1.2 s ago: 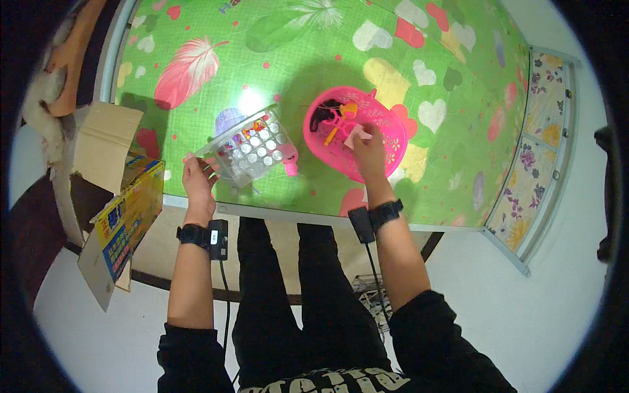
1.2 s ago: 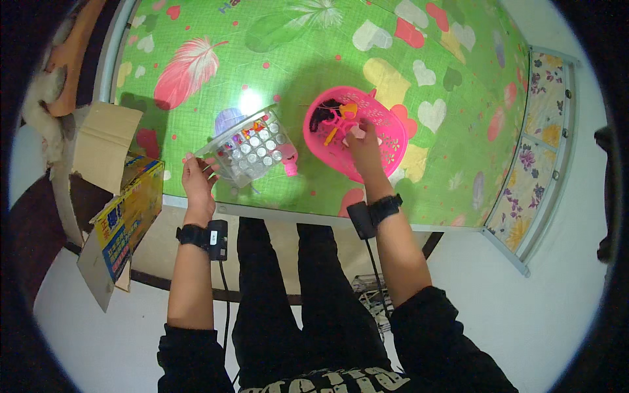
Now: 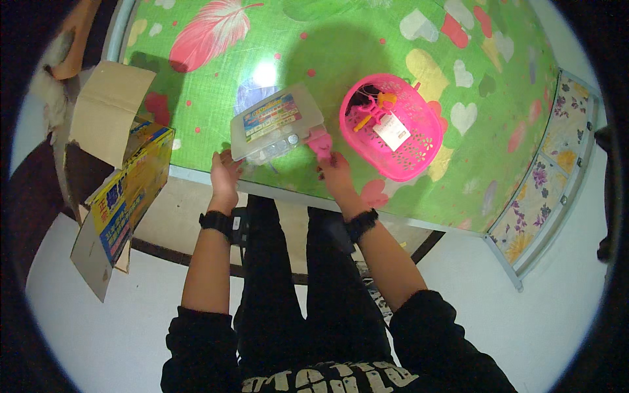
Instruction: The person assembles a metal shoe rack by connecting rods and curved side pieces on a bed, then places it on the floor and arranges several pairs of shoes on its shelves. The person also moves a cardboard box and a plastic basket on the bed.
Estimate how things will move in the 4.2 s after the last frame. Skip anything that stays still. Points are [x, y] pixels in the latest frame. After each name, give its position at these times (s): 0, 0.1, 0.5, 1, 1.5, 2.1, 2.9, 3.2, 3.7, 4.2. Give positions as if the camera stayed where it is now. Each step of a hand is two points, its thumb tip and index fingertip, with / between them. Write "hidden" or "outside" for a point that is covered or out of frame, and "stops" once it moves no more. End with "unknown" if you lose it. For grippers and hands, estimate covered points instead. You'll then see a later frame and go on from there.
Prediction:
clear plastic compartment box with labeled lid: [276, 125] [279, 124] [279, 124] [279, 124] [279, 124] [279, 124] [276, 123] [267, 130] [235, 260] hidden
pink plastic toy with handle: [319, 143] [328, 159] [396, 144] [392, 118] [392, 118] [392, 118] [392, 118] [392, 118] [392, 118] hidden
left hand: [219, 152]/[232, 151] [222, 159]/[224, 156] [256, 170]/[247, 163] [294, 189]/[291, 188] [236, 183]/[236, 196] [278, 191]/[278, 193] [244, 136]/[231, 114] [236, 129]/[223, 114] [128, 225]/[127, 175] unknown
right hand: [322, 160]/[324, 156] [332, 173]/[333, 169] [405, 160]/[398, 162] [317, 181]/[309, 186] [302, 163]/[303, 176] [283, 163]/[277, 175] [315, 129]/[327, 123] [310, 136]/[309, 140] [366, 192]/[348, 195] outside/[479, 388]

